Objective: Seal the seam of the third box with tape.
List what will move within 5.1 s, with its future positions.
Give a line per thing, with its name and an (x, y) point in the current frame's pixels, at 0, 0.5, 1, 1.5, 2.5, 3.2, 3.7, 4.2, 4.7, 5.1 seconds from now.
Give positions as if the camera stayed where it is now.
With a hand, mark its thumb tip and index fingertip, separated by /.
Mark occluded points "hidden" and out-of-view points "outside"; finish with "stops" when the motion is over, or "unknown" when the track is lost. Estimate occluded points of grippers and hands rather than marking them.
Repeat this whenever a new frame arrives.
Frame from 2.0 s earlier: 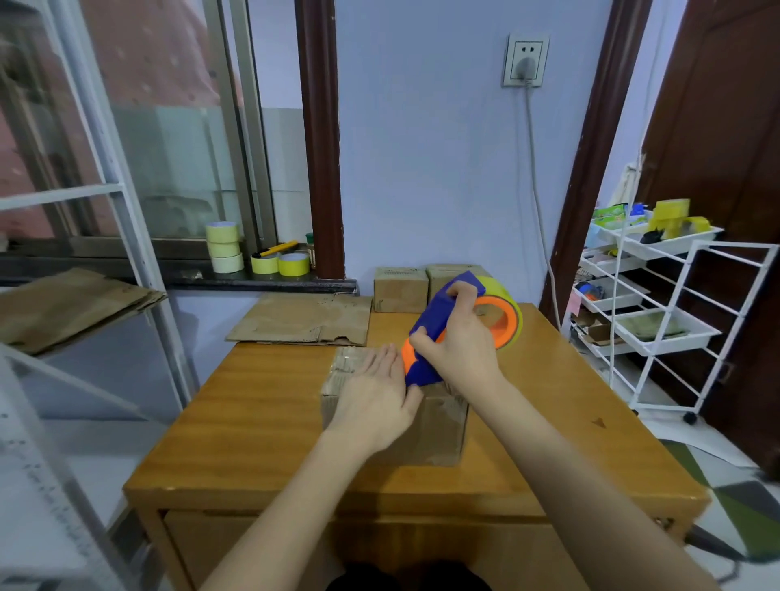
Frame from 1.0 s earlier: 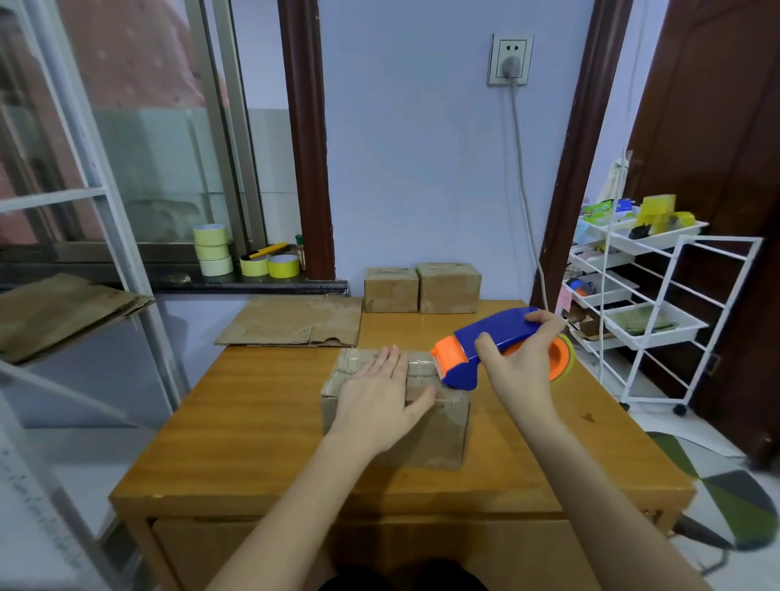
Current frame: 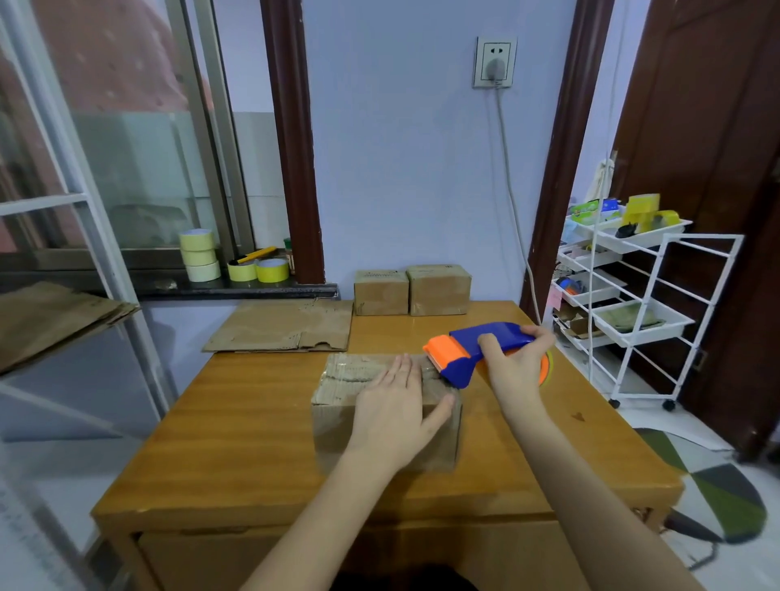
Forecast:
blue and orange tape dispenser: (490, 353) (530, 352) (544, 365) (517, 351) (500, 340) (519, 364) (531, 344) (529, 335) (500, 357) (524, 394)
left hand: (454, 395)/(421, 347) (456, 397)/(425, 347) (458, 394)/(441, 352) (457, 387)/(440, 349) (468, 400)/(453, 338) (469, 399)/(452, 338) (469, 397)/(452, 337) (469, 391)/(455, 335) stops
right hand: (483, 335)/(517, 324) (523, 334)/(563, 323) (515, 358)/(552, 335) (475, 348)/(506, 320) (462, 332)/(483, 309) (497, 343)/(521, 329) (491, 333)/(514, 312) (490, 339)/(507, 285) (493, 394)/(498, 347) (532, 429)/(537, 380)

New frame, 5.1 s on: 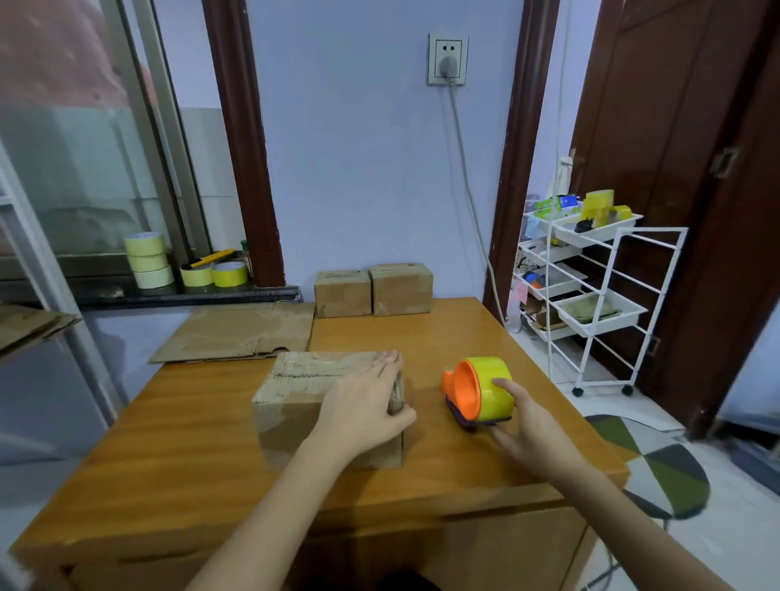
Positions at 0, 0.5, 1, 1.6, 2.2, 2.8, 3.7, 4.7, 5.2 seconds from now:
brown cardboard box: (329, 408) (337, 411) (347, 403) stops
blue and orange tape dispenser: (477, 391) (476, 408) (453, 413) (467, 406) (467, 406) (467, 406) (480, 399) (497, 364) (451, 376)
left hand: (418, 392)/(409, 336) (415, 419)/(421, 361) (356, 416)/(381, 376) (354, 414)/(364, 389) (356, 416)/(361, 385) (350, 415)/(352, 373) (478, 452)/(474, 443) (502, 363)/(500, 357) (450, 335)/(453, 308)
right hand: (487, 425)/(491, 376) (496, 448)/(486, 402) (460, 410)/(463, 386) (350, 416)/(354, 375) (363, 406)/(355, 374) (363, 404)/(356, 375) (493, 400)/(512, 378) (521, 388)/(537, 320) (413, 391)/(445, 303)

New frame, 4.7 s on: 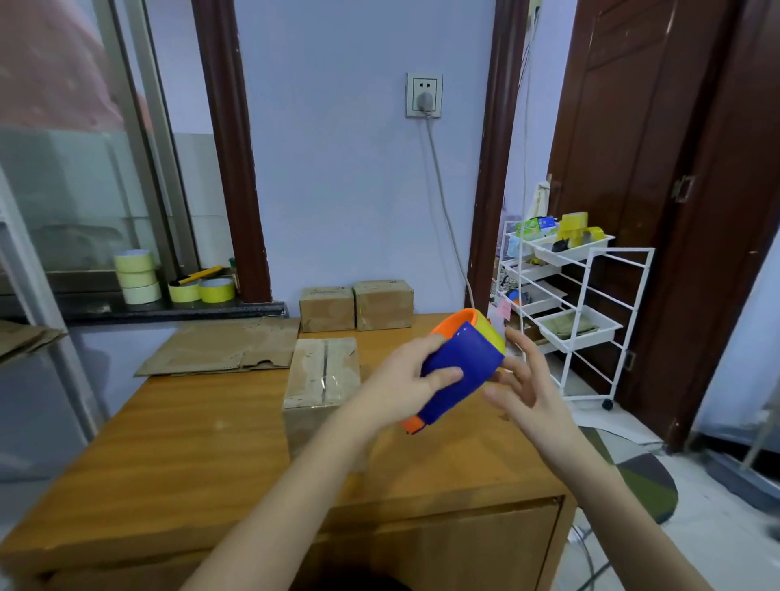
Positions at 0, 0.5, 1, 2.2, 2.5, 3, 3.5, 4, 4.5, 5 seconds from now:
blue and orange tape dispenser: (456, 367) (410, 375) (373, 343) (382, 361) (423, 360) (415, 373) (428, 372) (427, 370) (426, 380) (424, 381)
left hand: (463, 368)/(461, 362) (415, 341)/(418, 317) (304, 357)/(333, 378) (320, 363)/(323, 384) (262, 382)/(265, 405) (263, 378)/(259, 407) (251, 382)/(248, 408) (258, 386)/(255, 411) (282, 399)/(288, 421) (278, 400)/(277, 382)
right hand: (478, 389)/(495, 329) (380, 390)/(406, 312) (375, 333)/(425, 303) (378, 356)/(432, 325) (416, 353)/(466, 320) (407, 372)/(454, 346) (419, 373)/(459, 347) (409, 370)/(443, 345) (414, 378)/(444, 356) (412, 376)/(440, 356)

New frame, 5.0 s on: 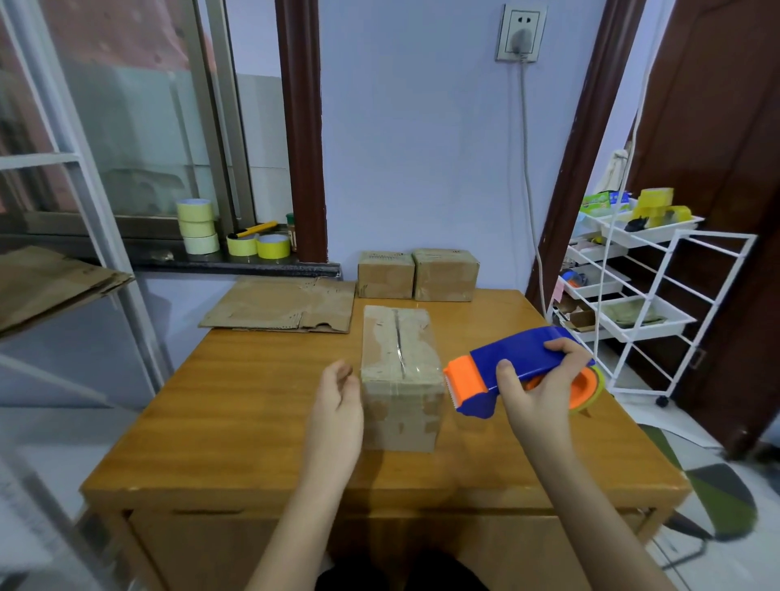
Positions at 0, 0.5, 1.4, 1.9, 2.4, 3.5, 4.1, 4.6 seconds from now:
blue and orange tape dispenser: (522, 370) (520, 371) (527, 377) (526, 374) (512, 372) (491, 317) (504, 374) (508, 398)
left hand: (354, 372)/(350, 352) (397, 393)/(355, 336) (411, 425)/(418, 379) (419, 411)/(420, 375) (428, 400)/(427, 364) (439, 380)/(442, 332) (438, 376)/(439, 335) (431, 384)/(433, 345)
right hand: (501, 362)/(539, 344) (499, 361)/(539, 341) (520, 361)/(558, 351) (493, 363)/(523, 341) (465, 359)/(491, 336) (473, 327)/(490, 271) (498, 410)/(505, 364) (528, 441)/(535, 387)

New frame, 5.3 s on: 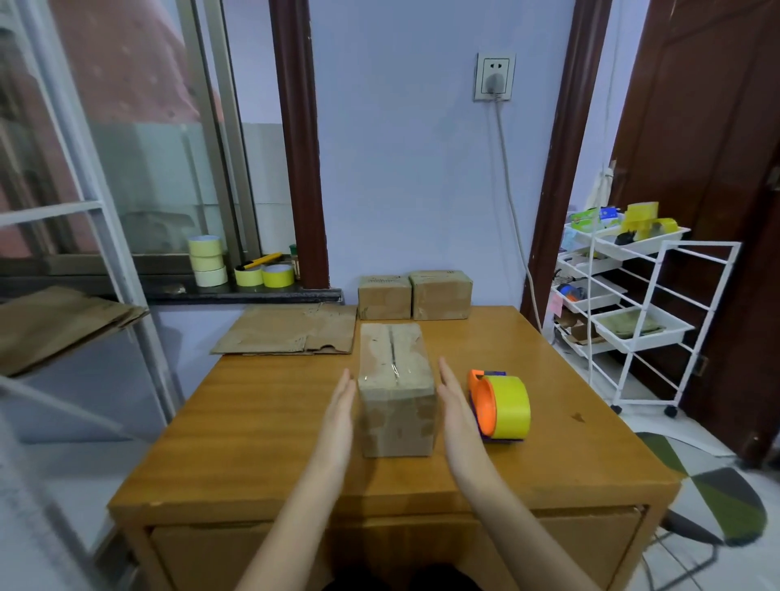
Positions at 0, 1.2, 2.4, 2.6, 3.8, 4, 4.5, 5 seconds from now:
brown cardboard box: (397, 389) (398, 396) (398, 396) (398, 397) (373, 410) (371, 413) (368, 411) (401, 404)
left hand: (356, 376)/(350, 360) (368, 411)/(377, 385) (374, 402)/(371, 401) (369, 401)/(377, 392) (405, 414)/(391, 417) (377, 415)/(372, 416) (323, 371)/(319, 361) (367, 344)/(372, 332)
right hand: (435, 384)/(435, 354) (433, 402)/(425, 396) (425, 405)/(424, 396) (438, 403)/(423, 398) (356, 335)/(348, 321) (349, 351)/(350, 353) (389, 369)/(418, 383) (417, 376)/(431, 386)

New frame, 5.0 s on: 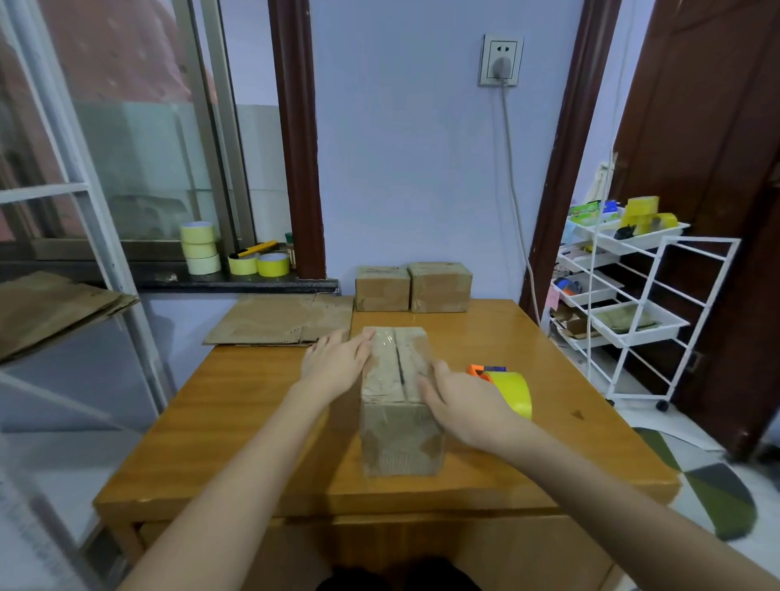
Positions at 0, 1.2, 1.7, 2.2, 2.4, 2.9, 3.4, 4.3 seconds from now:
blue and orange tape dispenser: (502, 392) (502, 392) (516, 404) (565, 396) (570, 399) (558, 406) (554, 361) (505, 370)
left hand: (365, 338)/(370, 324) (504, 482)/(504, 429) (488, 495)/(493, 449) (526, 355)/(522, 356) (521, 323)/(514, 324) (535, 306)/(551, 315) (452, 353)/(466, 368) (417, 361)/(436, 376)
right hand: (417, 372)/(431, 382) (528, 444)/(526, 416) (516, 439)/(512, 427) (546, 407)/(560, 355) (543, 417)/(548, 350) (500, 439)/(506, 353) (493, 371)/(567, 312) (471, 377)/(527, 327)

